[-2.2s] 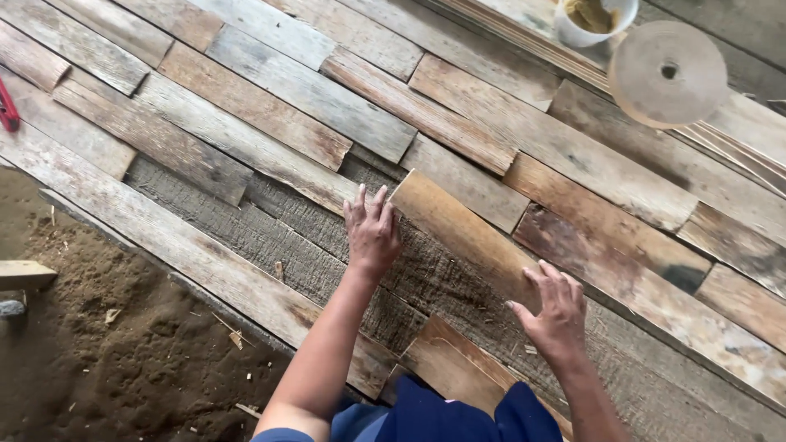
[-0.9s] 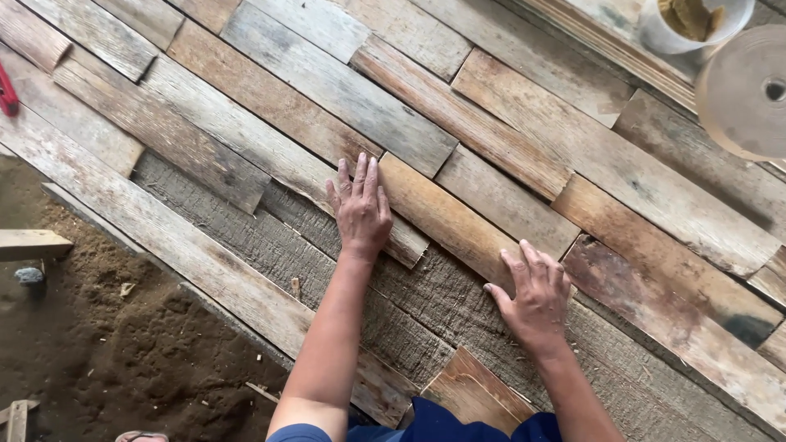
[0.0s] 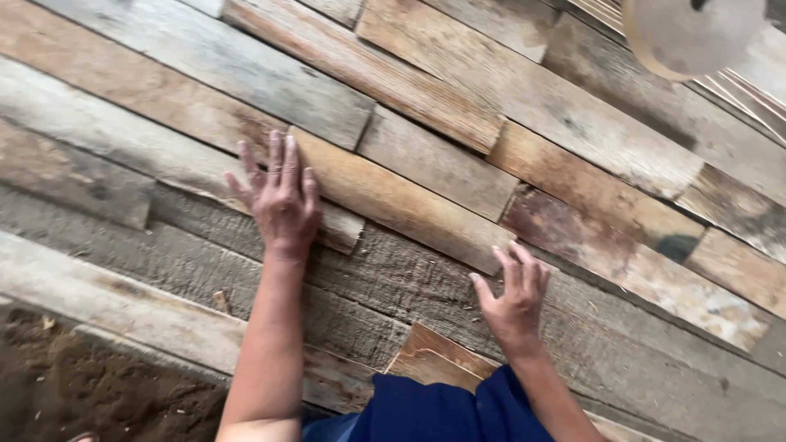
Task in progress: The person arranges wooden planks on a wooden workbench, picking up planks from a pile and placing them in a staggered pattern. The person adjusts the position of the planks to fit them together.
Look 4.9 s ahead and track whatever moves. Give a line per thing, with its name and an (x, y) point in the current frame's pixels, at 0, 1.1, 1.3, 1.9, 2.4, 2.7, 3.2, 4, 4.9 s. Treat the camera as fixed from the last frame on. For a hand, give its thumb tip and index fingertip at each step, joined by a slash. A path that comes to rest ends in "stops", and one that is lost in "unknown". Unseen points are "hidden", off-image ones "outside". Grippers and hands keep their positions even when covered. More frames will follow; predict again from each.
orange plank with chipped corner: (440, 367) (440, 367) (503, 381) (589, 435) (637, 335) (622, 318) (614, 313) (614, 314) (535, 317)
left hand: (308, 172)/(294, 139) (410, 304)/(420, 290) (438, 374)/(458, 350) (540, 436)/outside (500, 314)/(531, 279) (504, 278)/(504, 241) (507, 281)/(508, 243) (511, 282)/(508, 243) (356, 254)/(349, 237)
right hand: (472, 275)/(495, 251) (515, 383)/(521, 368) (524, 427)/(527, 394) outside (632, 376)/(662, 332) (619, 351)/(642, 310) (614, 346)/(641, 305) (618, 346)/(640, 310) (526, 345)/(538, 319)

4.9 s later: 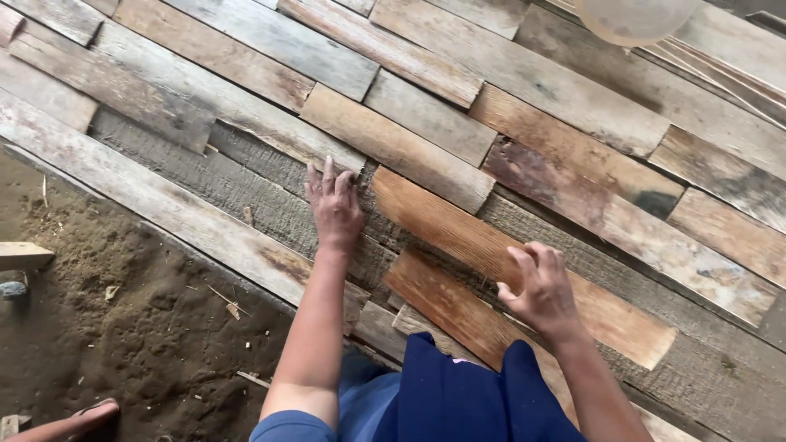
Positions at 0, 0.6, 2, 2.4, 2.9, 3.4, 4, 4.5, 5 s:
orange plank with chipped corner: (516, 265) (496, 249) stops
mottled reddish-brown plank: (497, 334) (497, 334) (497, 334) (497, 334) (515, 347) (570, 334) (517, 384) (518, 374) (518, 374)
beige rough-grained plank: hidden hidden (449, 348) (449, 348) (449, 348) (513, 368) (492, 436) (513, 398) (513, 390)
pale plank with green mark: (645, 414) (645, 414) (645, 414) (645, 414) (645, 414) (645, 414) (645, 414) (545, 369) (637, 334)
left hand: (356, 190)/(351, 172) (351, 190)/(351, 178) (366, 186)/(359, 166) (383, 206)/(386, 188) (486, 430)/(489, 426) (462, 377)/(491, 335) outside/(483, 415) (453, 397)/(484, 372) (474, 352)/(491, 342)
right hand: (504, 285)/(511, 252) (485, 273)/(491, 240) (489, 270)/(492, 237) (520, 343)/(526, 319) (532, 386)/(539, 347) (585, 406)/(615, 361) (524, 426)/(534, 382) (559, 380)/(566, 368) (657, 356)/(663, 339)

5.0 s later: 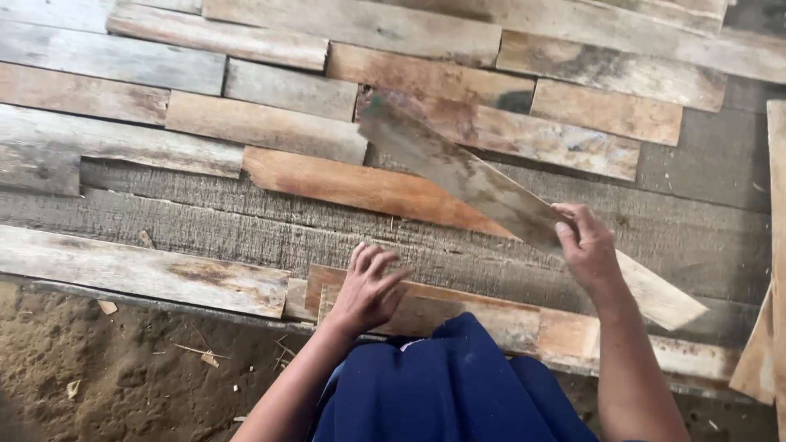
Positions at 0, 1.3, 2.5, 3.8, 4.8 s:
mottled reddish-brown plank: (457, 298) (457, 298) (457, 298) (429, 254) (216, 274)
beige rough-grained plank: (457, 316) (457, 316) (457, 316) (422, 281) (154, 232)
pale plank with green mark: (531, 215) (533, 197) (502, 196) (533, 165) (533, 165)
left hand: (402, 286)/(409, 269) (379, 162)/(370, 130) (381, 160)/(379, 135) (385, 333)/(392, 331) (155, 262)/(185, 246)
right hand: (553, 228)/(553, 211) (533, 208)/(536, 165) (590, 216)/(602, 201) (470, 292)/(459, 262) (212, 268)/(217, 210)

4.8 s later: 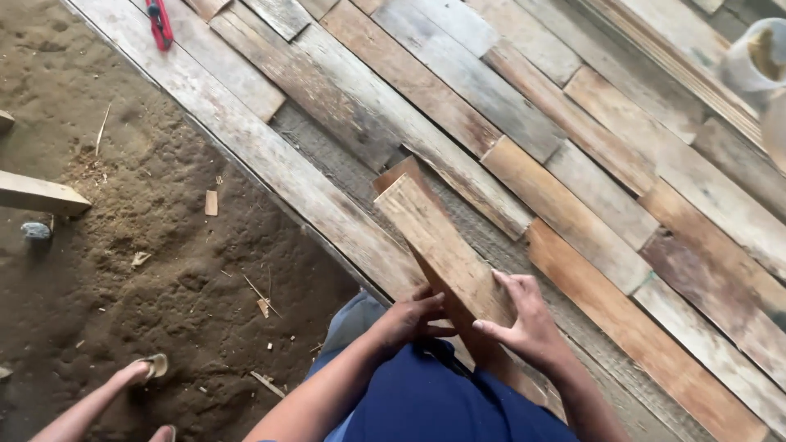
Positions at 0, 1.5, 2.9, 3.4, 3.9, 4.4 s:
mottled reddish-brown plank: (473, 331) (421, 299) (430, 307) (446, 238) (392, 219) (381, 210)
beige rough-grained plank: (473, 280) (466, 227) stops
left hand: (445, 298)/(456, 289) (389, 172)/(395, 146) (358, 150)/(361, 120) (314, 171)/(311, 153) (302, 179)/(298, 171) (284, 168)/(285, 139)
right hand: (476, 326)/(495, 272) (462, 272)/(485, 230) (426, 343)/(444, 287) (445, 286)/(467, 240) (391, 252)/(400, 211) (377, 245)/(386, 202)

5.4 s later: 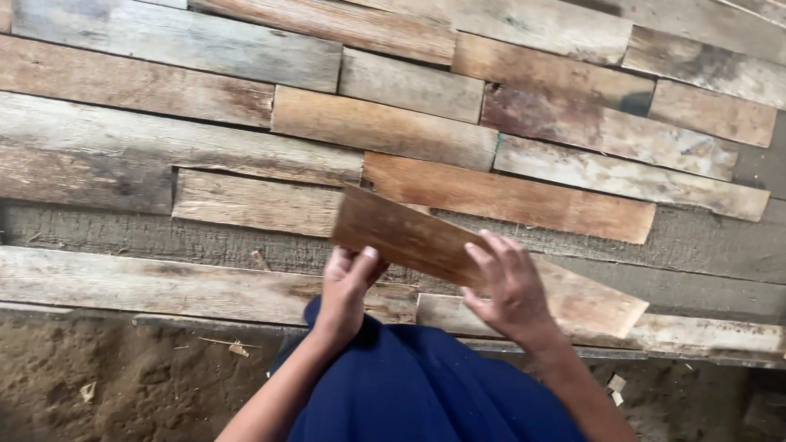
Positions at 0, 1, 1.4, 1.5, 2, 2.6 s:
mottled reddish-brown plank: (489, 262) (569, 256) (569, 251) (562, 248) stops
left hand: (373, 254)/(365, 228) (437, 253)/(437, 220) (442, 257)/(439, 224) (442, 257)/(441, 225) (442, 256)/(441, 225) (489, 281)/(498, 249)
right hand: (467, 286)/(468, 248) (536, 274)/(528, 241) (538, 272)/(529, 240) (538, 270)/(528, 240) (538, 268)/(528, 240) (602, 278)/(600, 263)

